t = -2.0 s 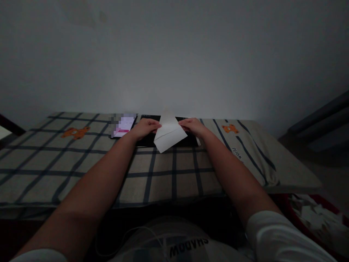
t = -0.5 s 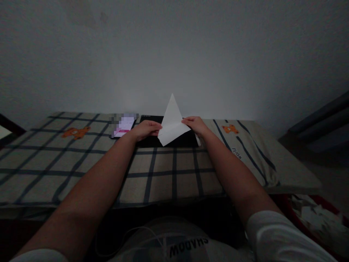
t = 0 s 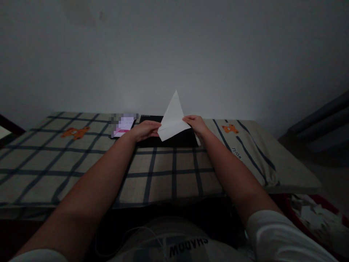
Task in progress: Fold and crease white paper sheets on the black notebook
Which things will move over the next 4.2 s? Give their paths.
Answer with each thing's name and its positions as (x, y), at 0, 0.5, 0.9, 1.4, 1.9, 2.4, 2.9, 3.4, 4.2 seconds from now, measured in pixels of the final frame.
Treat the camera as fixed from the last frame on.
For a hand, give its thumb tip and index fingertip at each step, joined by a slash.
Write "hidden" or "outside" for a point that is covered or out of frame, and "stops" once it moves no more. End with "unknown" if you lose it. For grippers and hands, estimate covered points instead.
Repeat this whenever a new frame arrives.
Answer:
white folded paper sheet: (174, 122) (174, 122) (175, 122) (173, 124) (168, 129) (169, 139) (167, 143) (168, 148) (166, 154)
right hand: (183, 119)/(182, 120) (183, 120)/(182, 120) (183, 120)/(183, 120) (182, 122)/(181, 122) (178, 127)/(178, 127) (175, 127)/(175, 128) (173, 126)/(174, 128) (172, 127)/(171, 127) (169, 128)/(169, 128)

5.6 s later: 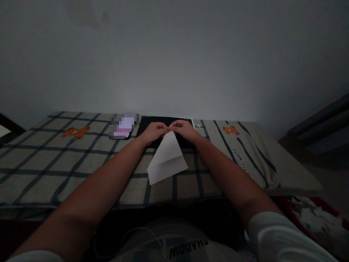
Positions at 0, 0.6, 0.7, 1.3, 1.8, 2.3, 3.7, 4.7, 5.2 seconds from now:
white folded paper sheet: (167, 159) (167, 158) (166, 155) (172, 148) (172, 142) (171, 135) (170, 128) (173, 118) (165, 112)
left hand: (171, 130)/(168, 132) (171, 130)/(169, 132) (171, 130)/(171, 131) (169, 127)/(169, 128) (167, 126)/(167, 126) (165, 123)/(164, 123) (164, 122)/(162, 123) (162, 125)/(168, 121) (156, 114)/(152, 119)
right hand: (170, 128)/(170, 128) (169, 126)/(171, 129) (171, 124)/(173, 127) (173, 126)/(174, 128) (175, 126)/(175, 127) (177, 126)/(176, 127) (179, 125)/(179, 126) (182, 121)/(182, 121) (188, 113)/(186, 118)

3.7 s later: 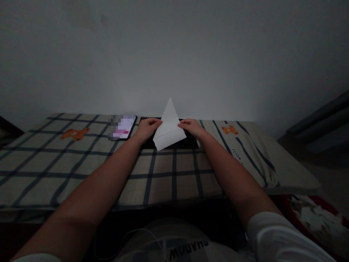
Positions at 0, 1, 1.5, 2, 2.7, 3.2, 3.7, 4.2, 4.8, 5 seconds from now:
white folded paper sheet: (170, 129) (172, 118) (164, 113) (172, 124) (174, 125) (175, 131) (173, 129) stops
left hand: (163, 123)/(162, 123) (162, 125)/(167, 122) (155, 115)/(151, 120) (159, 119)/(157, 123) (158, 122)/(158, 122) (155, 116)/(159, 121) (160, 123)/(159, 114) (161, 124)/(161, 119) (160, 120)/(162, 121) (161, 121)/(162, 121)
right hand: (178, 126)/(178, 127) (181, 121)/(181, 122) (187, 113)/(185, 119) (181, 122)/(181, 122) (182, 121)/(182, 120) (184, 120)/(183, 121) (180, 126)/(180, 120) (179, 125)/(179, 123) (179, 122)/(181, 125) (178, 122)/(182, 127)

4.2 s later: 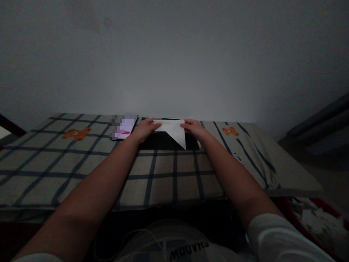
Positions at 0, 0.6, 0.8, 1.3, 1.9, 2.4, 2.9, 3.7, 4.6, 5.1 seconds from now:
white folded paper sheet: (174, 130) (172, 130) (172, 130) (172, 130) (170, 133) (170, 133) (169, 135) (170, 141) (170, 142) (172, 146)
left hand: (162, 125)/(162, 120) (161, 121)/(163, 122) (162, 122)/(163, 121) (162, 122)/(163, 121) (162, 121)/(163, 122) (162, 122)/(163, 123) (163, 123)/(163, 124) (164, 123)/(165, 127) (165, 125)/(164, 126) (170, 129)/(168, 130)
right hand: (180, 126)/(179, 123) (179, 123)/(182, 126) (179, 123)/(183, 128) (179, 123)/(182, 127) (178, 126)/(179, 130) (177, 127)/(178, 130) (176, 131)/(178, 133) (173, 133)/(175, 135) (173, 134)/(177, 136) (171, 130)/(173, 134)

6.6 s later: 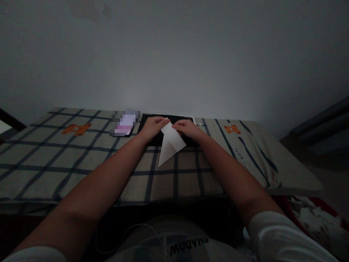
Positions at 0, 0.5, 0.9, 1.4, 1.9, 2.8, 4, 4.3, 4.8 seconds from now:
white folded paper sheet: (171, 141) (169, 135) (168, 131) (168, 131) (167, 128) (166, 125) stops

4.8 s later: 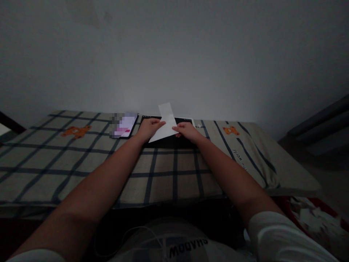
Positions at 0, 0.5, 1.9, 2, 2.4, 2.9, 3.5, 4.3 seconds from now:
white folded paper sheet: (166, 124) (164, 125) (167, 129) (167, 130) (167, 131) (167, 134) (167, 136) (167, 138)

